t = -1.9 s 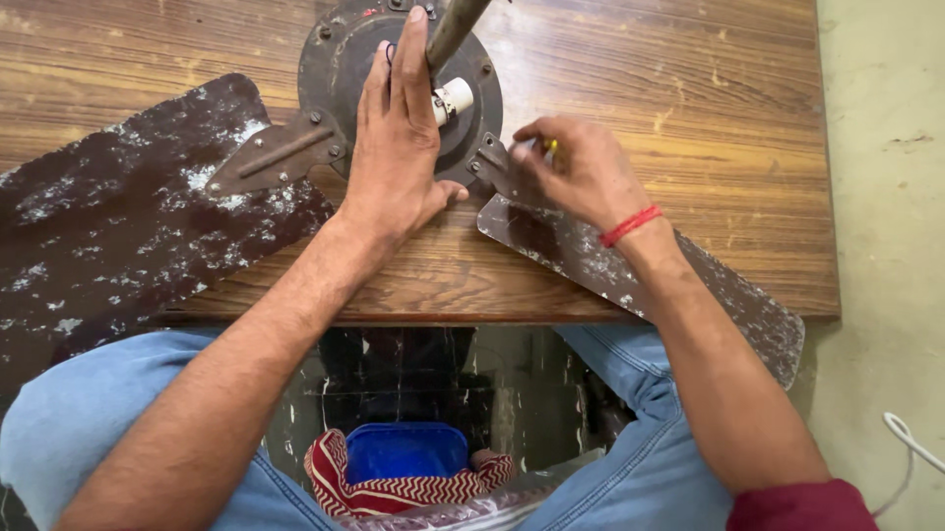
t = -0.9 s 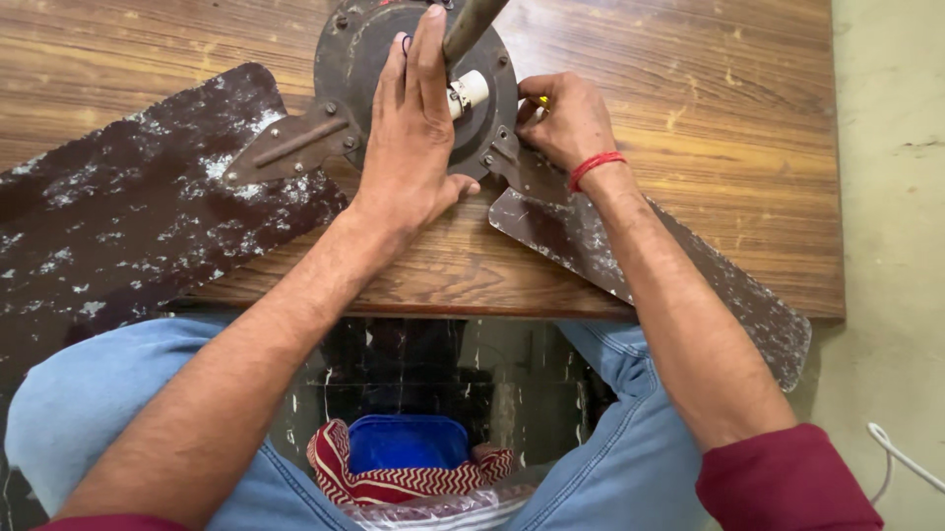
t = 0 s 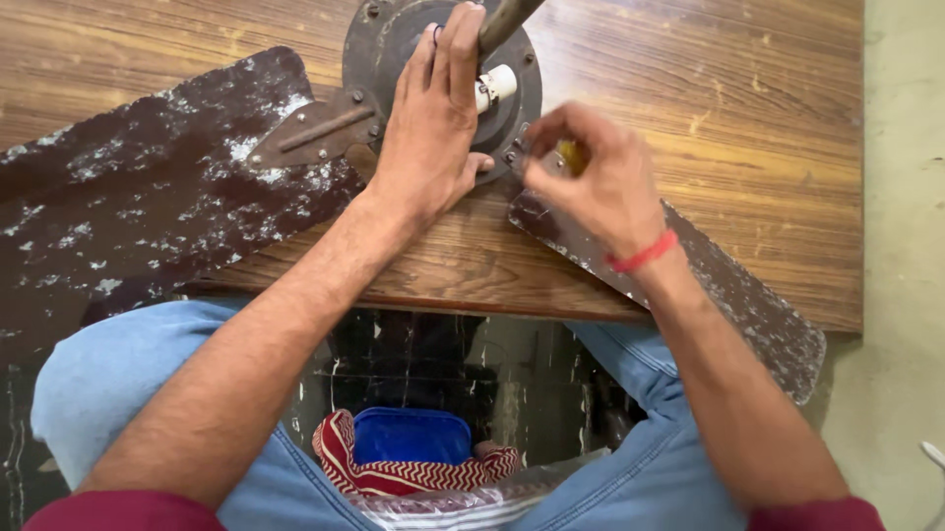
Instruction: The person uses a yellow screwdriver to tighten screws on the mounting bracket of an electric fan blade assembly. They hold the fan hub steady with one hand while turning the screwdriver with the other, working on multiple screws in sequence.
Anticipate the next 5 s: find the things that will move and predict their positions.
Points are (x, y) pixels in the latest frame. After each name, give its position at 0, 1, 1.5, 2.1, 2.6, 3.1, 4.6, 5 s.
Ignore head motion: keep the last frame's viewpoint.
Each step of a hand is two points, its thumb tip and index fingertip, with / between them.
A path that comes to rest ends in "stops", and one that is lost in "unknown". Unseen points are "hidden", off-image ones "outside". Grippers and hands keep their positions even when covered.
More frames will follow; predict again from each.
yellow screwdriver: (569, 152) hidden hidden hidden (557, 130) (548, 135) (541, 143) (538, 143)
left hand: (488, 154)/(471, 11) (485, 152)/(467, 26) (485, 151)/(465, 30) (488, 155)/(466, 21) (491, 151)/(473, 12) (491, 154)/(473, 15) (491, 151)/(474, 20) (501, 167)/(472, 6)
right hand: (536, 156)/(533, 139) (452, 266)/(455, 254) (446, 273)/(452, 260) (535, 178)/(501, 166) (564, 121)/(575, 95) (552, 124)/(565, 100) (552, 129)/(560, 95) (554, 133)/(563, 101)

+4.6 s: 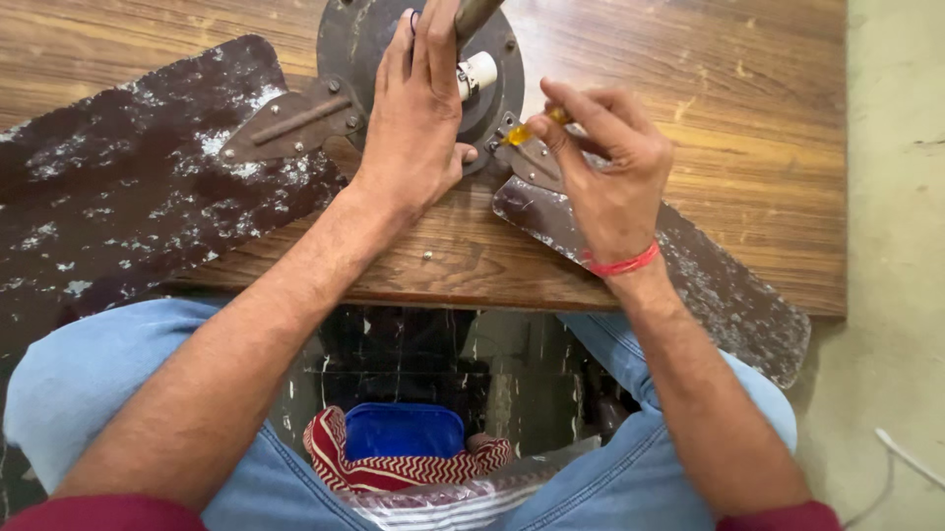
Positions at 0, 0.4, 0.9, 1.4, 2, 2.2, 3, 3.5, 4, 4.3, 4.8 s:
left hand: (476, 141)/(452, 3) (487, 157)/outside (487, 163)/outside (491, 141)/outside (483, 135)/(440, 4) (481, 136)/(437, 5) (482, 133)/(442, 11) (485, 134)/(439, 10) (484, 129)/(426, 17) (484, 133)/(431, 9) (484, 134)/(436, 8)
right hand: (536, 116)/(543, 81) (539, 121)/(546, 86) (531, 129)/(530, 92) (541, 122)/(548, 84) (546, 122)/(548, 104) (541, 121)/(548, 109) (552, 124)/(546, 107) (549, 121)/(553, 103) (546, 121)/(552, 107) (554, 119)/(556, 101) (553, 117)/(555, 99)

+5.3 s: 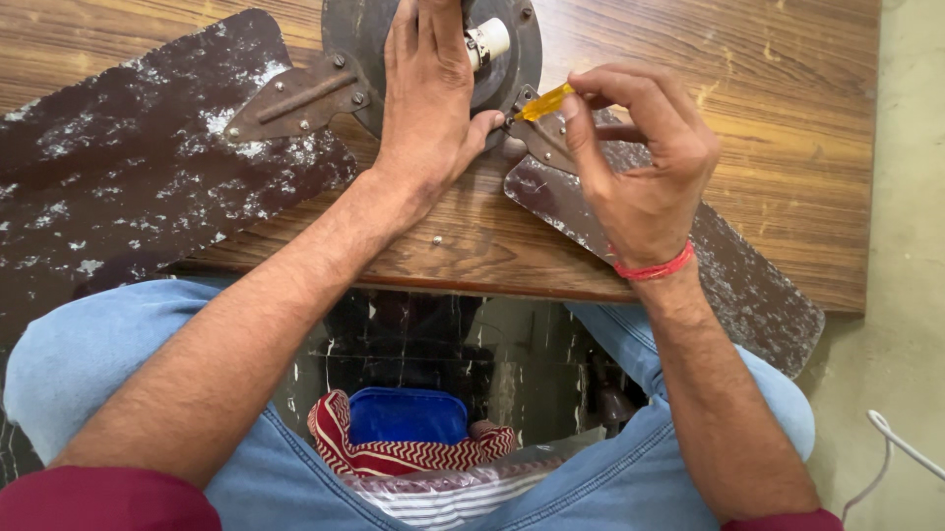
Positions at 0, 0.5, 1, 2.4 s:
yellow screwdriver: (543, 103) (543, 104) (543, 101) (566, 95)
right hand: (572, 98)/(576, 85) (570, 98)/(576, 86) (572, 97)/(580, 86) (593, 97)/(601, 69)

